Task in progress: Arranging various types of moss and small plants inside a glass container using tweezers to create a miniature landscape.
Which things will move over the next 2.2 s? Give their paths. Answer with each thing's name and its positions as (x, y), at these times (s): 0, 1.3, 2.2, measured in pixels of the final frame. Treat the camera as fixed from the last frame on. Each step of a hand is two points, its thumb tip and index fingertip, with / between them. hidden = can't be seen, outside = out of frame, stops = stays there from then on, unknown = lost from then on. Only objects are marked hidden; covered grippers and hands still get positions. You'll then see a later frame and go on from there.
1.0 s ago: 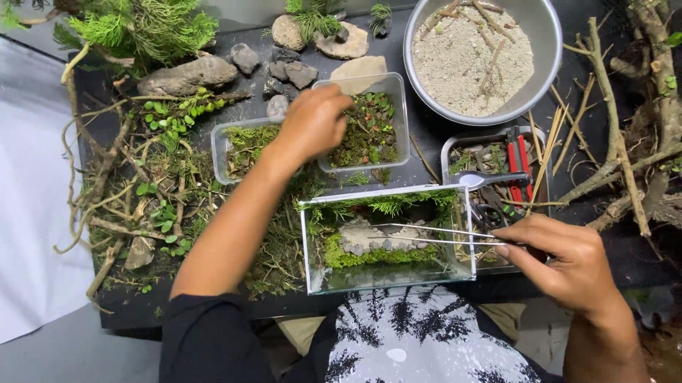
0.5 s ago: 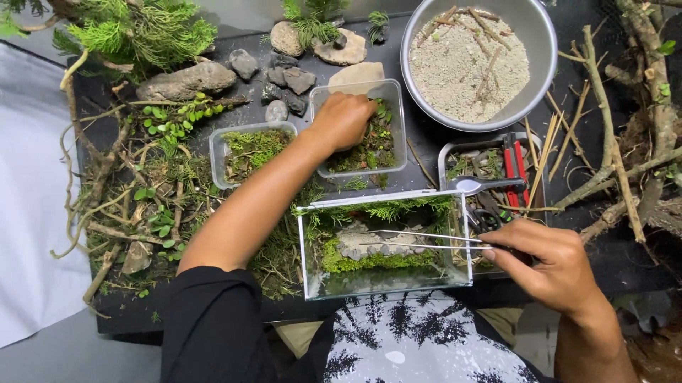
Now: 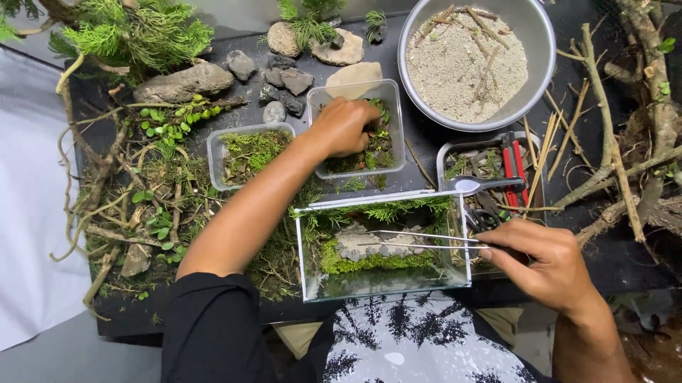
long metal tweezers: (448, 242) (434, 186) (444, 239)
tiny reddish plant sprig: hidden (347, 141) (370, 234)
left hand: (357, 137)/(371, 134) (347, 131)/(346, 136) (315, 157)/(327, 159)
right hand: (483, 252)/(478, 237) (482, 201)/(489, 197) (484, 249)/(483, 239)

